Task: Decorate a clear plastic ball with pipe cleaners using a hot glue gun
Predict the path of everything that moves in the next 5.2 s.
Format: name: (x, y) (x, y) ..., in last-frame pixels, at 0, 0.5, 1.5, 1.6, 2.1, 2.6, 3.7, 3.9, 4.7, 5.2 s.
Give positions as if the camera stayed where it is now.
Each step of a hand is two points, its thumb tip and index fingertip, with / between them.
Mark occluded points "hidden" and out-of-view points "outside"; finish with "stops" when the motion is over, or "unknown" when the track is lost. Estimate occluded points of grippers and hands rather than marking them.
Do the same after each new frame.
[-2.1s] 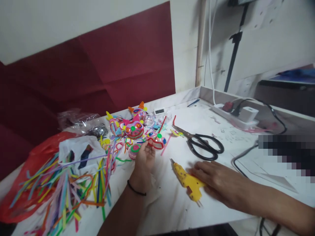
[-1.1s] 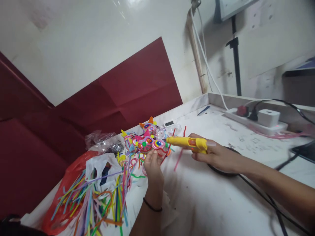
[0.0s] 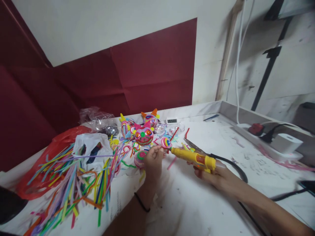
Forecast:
yellow hot glue gun: (196, 159) (198, 157) (193, 163) (192, 163) (192, 164) (192, 165) (191, 167) stops
right hand: (195, 169)/(184, 158) (195, 168)/(186, 159) (197, 170)/(192, 169) (196, 171)/(192, 170) (195, 170)/(194, 172) stops

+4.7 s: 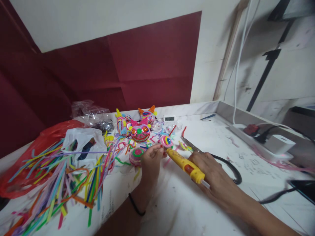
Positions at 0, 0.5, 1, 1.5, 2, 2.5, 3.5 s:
yellow hot glue gun: (188, 167) (187, 167) (189, 166) (202, 152) (195, 166) (189, 187) (192, 193)
plastic ball with pipe-cleaner face (blue eyes, red mouth): (166, 143) (165, 143) (165, 143) (163, 145) (161, 144) (162, 144) (175, 148)
left hand: (164, 147)/(162, 146) (164, 147)/(161, 145) (163, 147)/(161, 145) (162, 147)/(160, 147) (157, 146)/(156, 146) (159, 146)/(157, 145) (172, 153)/(170, 151)
right hand: (190, 170)/(188, 171) (190, 169)/(189, 172) (191, 170)/(190, 173) (199, 161)/(204, 163) (203, 175)/(199, 169) (198, 200)/(194, 182) (180, 156)/(177, 158)

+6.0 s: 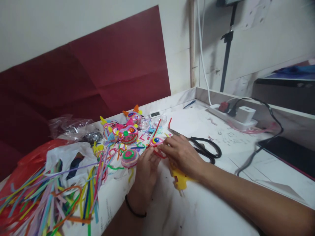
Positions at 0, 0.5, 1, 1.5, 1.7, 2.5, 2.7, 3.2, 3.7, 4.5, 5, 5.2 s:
yellow hot glue gun: (180, 179) (180, 179) (180, 179) (180, 179) (180, 179) (180, 179) (180, 179) (180, 175) (174, 162) (167, 144) (171, 144) (171, 144)
plastic ball with pipe-cleaner face (blue eyes, red mouth): (158, 144) (159, 145) (158, 147) (158, 144) (158, 145) (157, 146) (158, 146) (153, 145) (151, 144) stops
right hand: (163, 152)/(158, 150) (162, 151)/(161, 154) (163, 150)/(162, 153) (165, 150)/(165, 152) (165, 149)/(166, 152) (162, 152)/(166, 154) (167, 151)/(168, 155) (190, 182)/(177, 168) (188, 169)/(173, 159) (172, 148)/(168, 149) (176, 150)/(170, 148) (176, 150)/(170, 148)

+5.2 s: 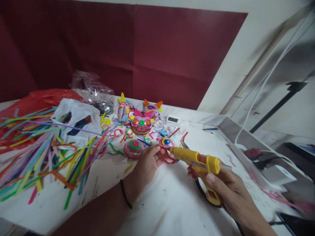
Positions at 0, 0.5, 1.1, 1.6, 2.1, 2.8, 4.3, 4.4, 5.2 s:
yellow hot glue gun: (199, 163) (200, 164) (201, 164) (202, 164) (202, 164) (202, 165) (176, 197) (174, 201) (176, 201)
plastic ball with pipe-cleaner face (blue eyes, red mouth): (167, 147) (168, 147) (167, 146) (166, 146) (169, 148) (168, 147) (156, 138) (157, 139) (169, 143)
left hand: (161, 146)/(159, 148) (161, 147)/(160, 148) (160, 147)/(158, 148) (160, 146)/(158, 148) (163, 148)/(162, 148) (161, 147)/(159, 147) (151, 139)/(149, 141) (152, 140)/(149, 140) (163, 145)/(163, 147)
right hand: (204, 173)/(193, 165) (206, 174)/(195, 161) (208, 172)/(208, 152) (210, 173)/(209, 152) (210, 172)/(210, 154) (210, 173)/(212, 155) (188, 210)/(177, 195) (184, 213)/(173, 198) (171, 150)/(174, 143)

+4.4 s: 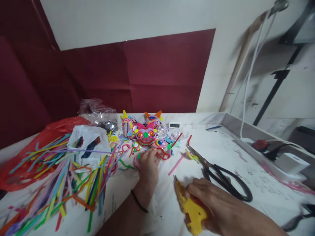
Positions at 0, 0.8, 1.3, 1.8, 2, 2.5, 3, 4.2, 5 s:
plastic ball with pipe-cleaner face (blue eyes, red mouth): (162, 147) (174, 150) (175, 152) (178, 155) (179, 156) (182, 157) (180, 157) (178, 159) (177, 159)
left hand: (158, 149)/(156, 150) (169, 152)/(169, 155) (172, 155)/(171, 157) (175, 157)/(173, 159) (177, 157)/(174, 160) (179, 159)/(176, 161) (178, 159)/(174, 160) (173, 158)/(171, 160) (170, 156)/(168, 156)
right hand: (203, 219)/(189, 204) (177, 156)/(179, 149) (177, 158)/(181, 148) (180, 161)/(183, 149) (179, 161)/(183, 150) (182, 164)/(186, 152) (180, 162)/(183, 151) (181, 167)/(179, 153) (181, 170)/(177, 152)

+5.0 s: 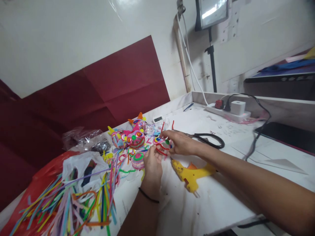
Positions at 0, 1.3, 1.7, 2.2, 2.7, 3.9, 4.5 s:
plastic ball with pipe-cleaner face (blue eyes, red mouth): (162, 144) (154, 141) (154, 142) (155, 143) (155, 142) (157, 140) (158, 140)
right hand: (169, 151)/(160, 139) (161, 151)/(159, 151) (161, 152)/(159, 152) (161, 153)/(158, 153) (161, 151)/(158, 153) (161, 152)/(153, 149) (162, 150)/(154, 149)

